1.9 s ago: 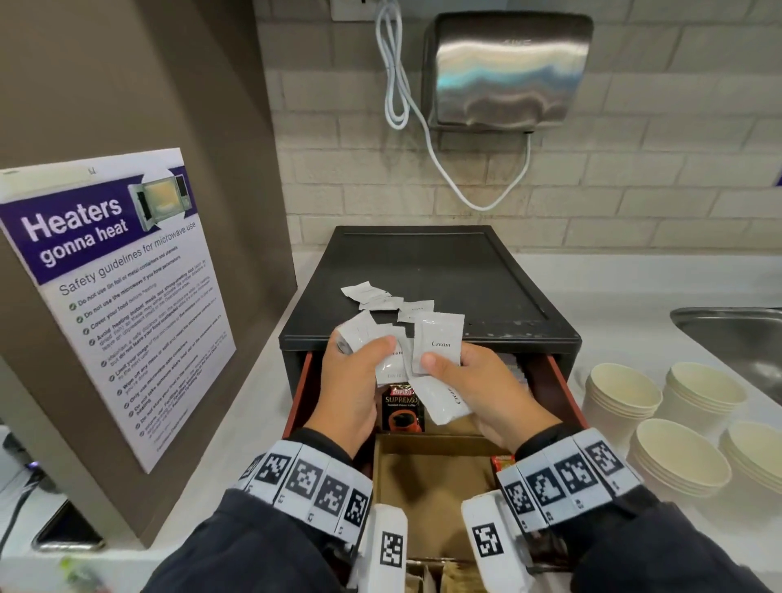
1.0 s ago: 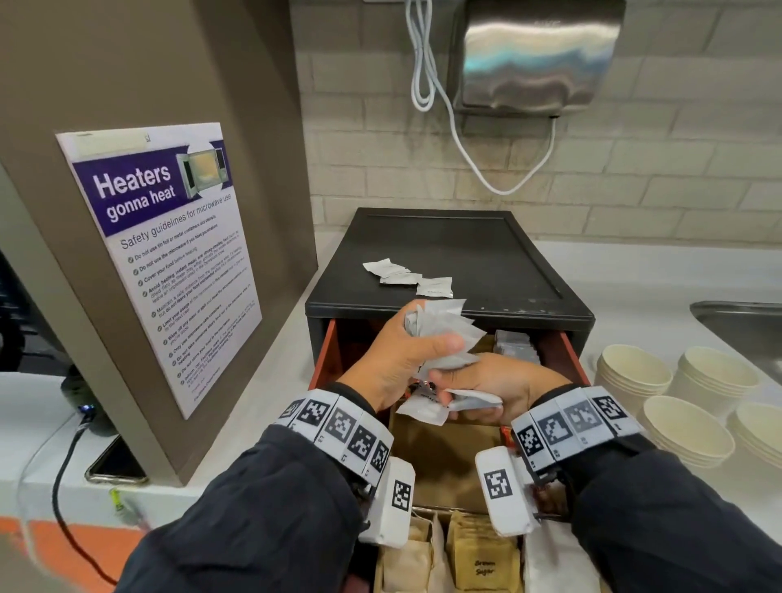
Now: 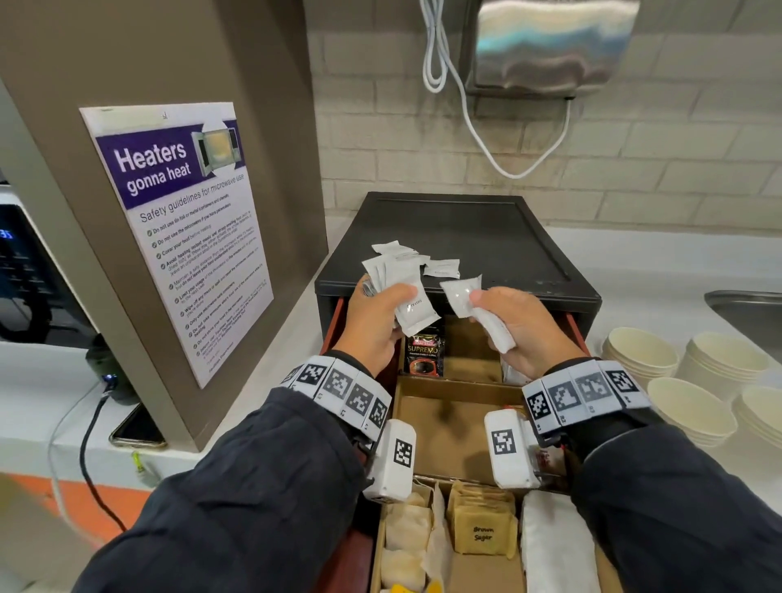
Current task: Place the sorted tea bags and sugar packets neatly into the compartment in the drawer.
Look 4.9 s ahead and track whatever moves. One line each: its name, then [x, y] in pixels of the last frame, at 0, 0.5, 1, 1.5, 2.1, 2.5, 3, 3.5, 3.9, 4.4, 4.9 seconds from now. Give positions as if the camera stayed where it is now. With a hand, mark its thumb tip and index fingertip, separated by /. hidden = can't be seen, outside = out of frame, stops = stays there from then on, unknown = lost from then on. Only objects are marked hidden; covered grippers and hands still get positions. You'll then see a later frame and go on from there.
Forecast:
bunch of white sachets: [401, 291] [408, 291] [398, 282] [404, 286] [411, 280] [416, 300] [429, 312] [431, 310] [435, 301] [438, 301] [443, 314]
small handful of white sachets: [477, 311] [458, 327] [464, 315] [463, 299] [453, 352] [465, 322] [503, 289] [442, 303] hidden hidden hidden
left hand: [416, 291]/[407, 264] [425, 288]/[418, 266] [413, 275]/[393, 257] [418, 279]/[402, 256] [431, 286]/[411, 254] [434, 304]/[422, 273] [443, 310]/[438, 288] [435, 280]/[445, 276] [456, 294]/[464, 278] [454, 312]/[449, 270] [463, 311]/[472, 286]
right hand: [469, 295]/[478, 307] [444, 315]/[460, 306] [452, 305]/[450, 297] [451, 299]/[444, 281] [424, 310]/[420, 327] [454, 289]/[473, 279] [522, 252]/[534, 251] [444, 281]/[432, 281] [453, 294]/[441, 274] [470, 275]/[474, 251] [420, 344]/[434, 270]

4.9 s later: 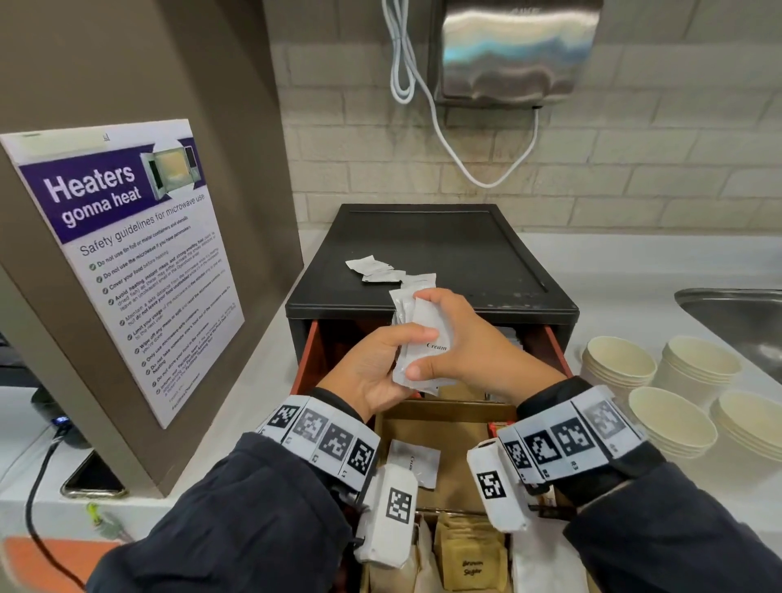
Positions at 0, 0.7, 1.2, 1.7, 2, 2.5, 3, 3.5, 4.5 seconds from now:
bunch of white sachets: [420, 336] [421, 363] [421, 358] [418, 363] [431, 367] [435, 385] [478, 394] [471, 405] [393, 461]
left hand: [440, 334]/[449, 305] [453, 360]/[461, 343] [446, 355]/[457, 343] [442, 369]/[458, 348] [442, 381]/[468, 351] [456, 393]/[476, 360] [440, 450]/[432, 453] [426, 454]/[427, 441] [369, 439]/[368, 431]
right hand: [398, 370]/[409, 290] [410, 437]/[408, 289] [416, 402]/[412, 280] [403, 410]/[401, 288] [417, 409]/[409, 323] [417, 415]/[418, 355] [472, 423]/[469, 365] [473, 439]/[464, 382] [412, 454]/[390, 403]

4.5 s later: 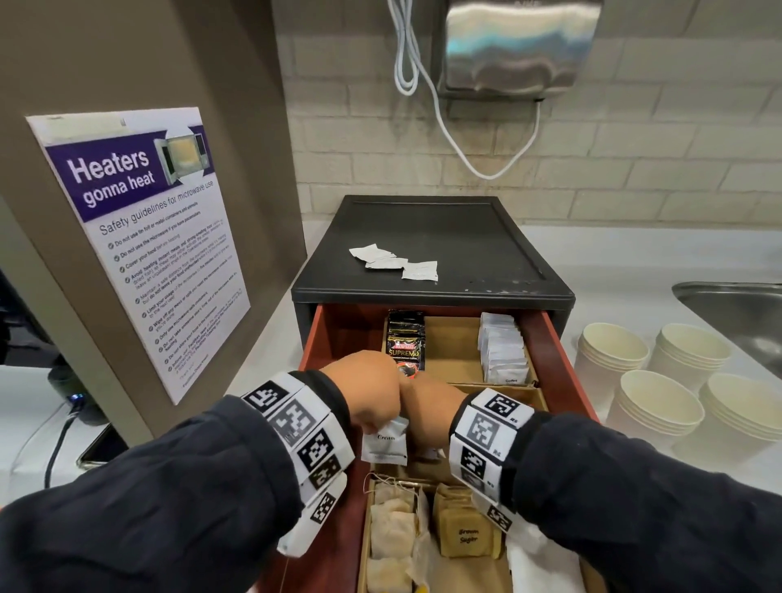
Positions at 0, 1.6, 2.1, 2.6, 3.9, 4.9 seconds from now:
pair of white sachets: [378, 257] [378, 257] [378, 257] [378, 257] [372, 258] [409, 270]
single white sachet: [420, 270] [420, 270] [420, 270] [420, 270] [416, 282] [458, 296]
left hand: [371, 416]/[370, 409] [382, 400]/[375, 393] unknown
right hand: [412, 432]/[392, 385] [421, 445]/[413, 429] unknown

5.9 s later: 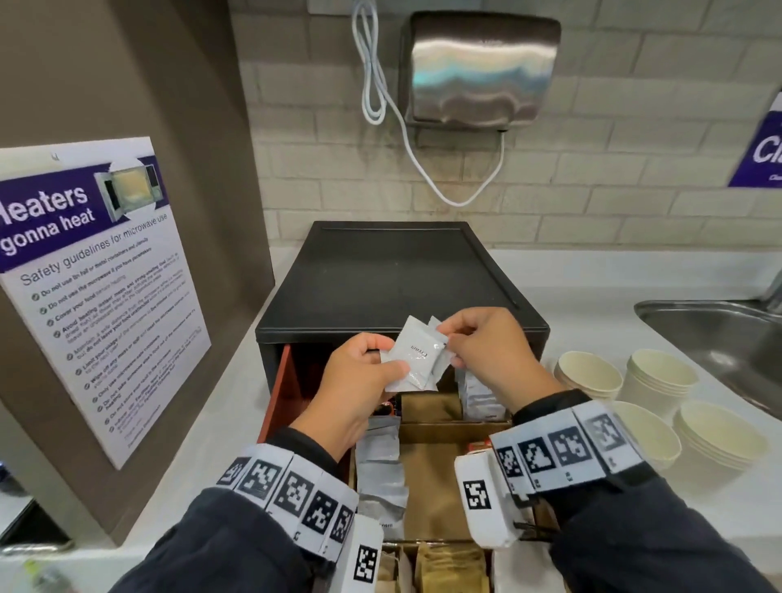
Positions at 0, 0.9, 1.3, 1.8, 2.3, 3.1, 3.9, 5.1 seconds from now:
pair of white sachets: [413, 356] [384, 350] [383, 350] [386, 347] [396, 348] [383, 331] [415, 407] [391, 396]
single white sachet: [440, 346] [481, 375] hidden hidden hidden hidden hidden hidden
left hand: [407, 365]/[399, 347] [375, 359]/[369, 340] [375, 357]/[369, 340] [374, 353]/[365, 337] [370, 343]/[382, 340] [372, 335]/[370, 346] [410, 359]/[417, 350] [417, 372]/[451, 384]
right hand: [446, 331]/[436, 329] [485, 366]/[484, 373] [472, 389]/[469, 389] [471, 416]/[468, 421] [427, 356]/[422, 333] [434, 339]/[443, 337] [398, 366]/[406, 377] [395, 384]/[389, 380]

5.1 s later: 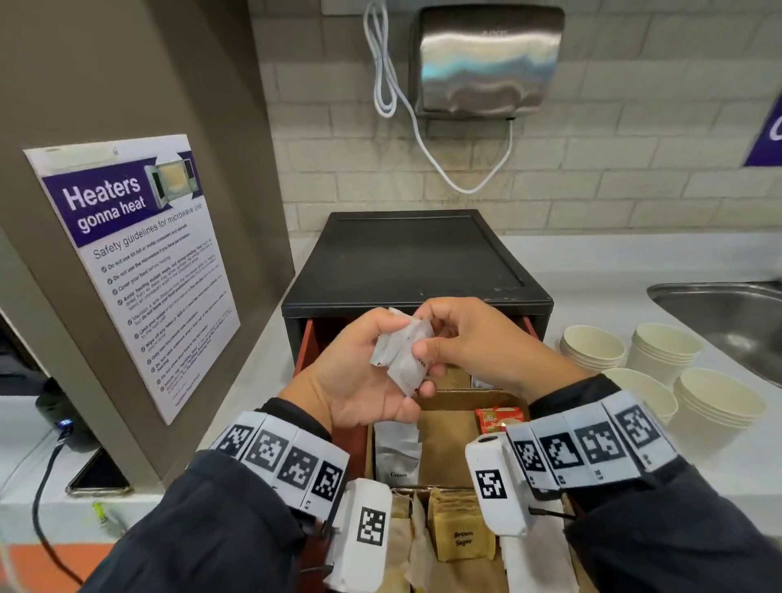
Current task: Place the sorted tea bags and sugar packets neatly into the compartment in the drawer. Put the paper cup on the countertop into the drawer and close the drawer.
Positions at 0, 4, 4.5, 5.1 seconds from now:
bunch of white sachets: [397, 450] [399, 433] stops
pair of white sachets: [403, 352] [399, 448] hidden hidden
right hand: [407, 342]/[401, 339] [415, 429]/[407, 414] [539, 315]/[511, 296] [659, 415]/[666, 379]

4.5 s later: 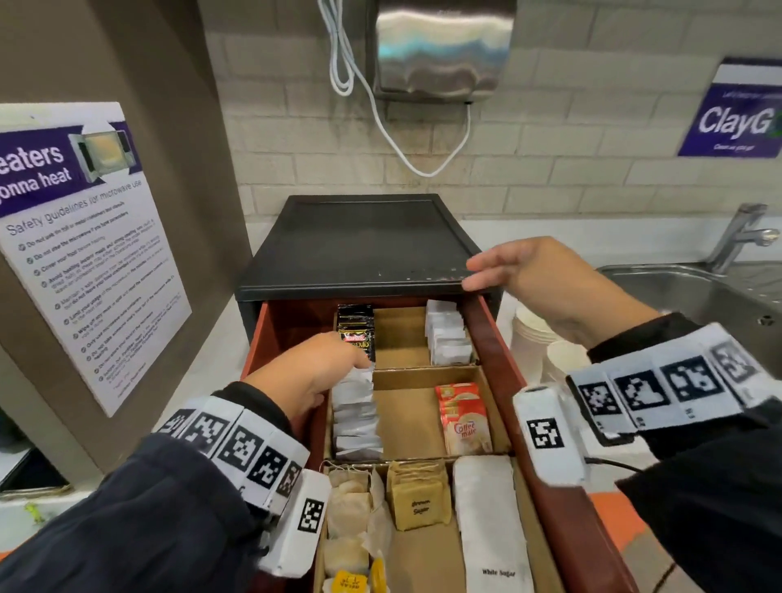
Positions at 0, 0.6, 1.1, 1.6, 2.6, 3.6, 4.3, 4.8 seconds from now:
stack of white paper cups: [565, 364] [565, 364] [563, 375] [565, 294] [387, 258] [212, 238] [240, 280] [280, 351]
stack of white paper cups: [642, 377] [642, 377] [642, 377] [642, 377] [649, 289] [296, 348] [305, 337] [299, 329]
left hand: [368, 365]/[351, 347] [489, 327]/[479, 306] [514, 338]/[510, 319] [612, 328]/[553, 265] [432, 262]/[399, 206] [249, 236]/[230, 181] [264, 299]/[265, 234] [271, 377]/[275, 324]
right hand: [488, 290]/[462, 272] [596, 380]/[604, 348] [527, 401]/[575, 352] [531, 333]/[553, 274] [606, 295]/[653, 262] [277, 364]/[311, 329] [321, 330]/[325, 328] [283, 364]/[282, 312]

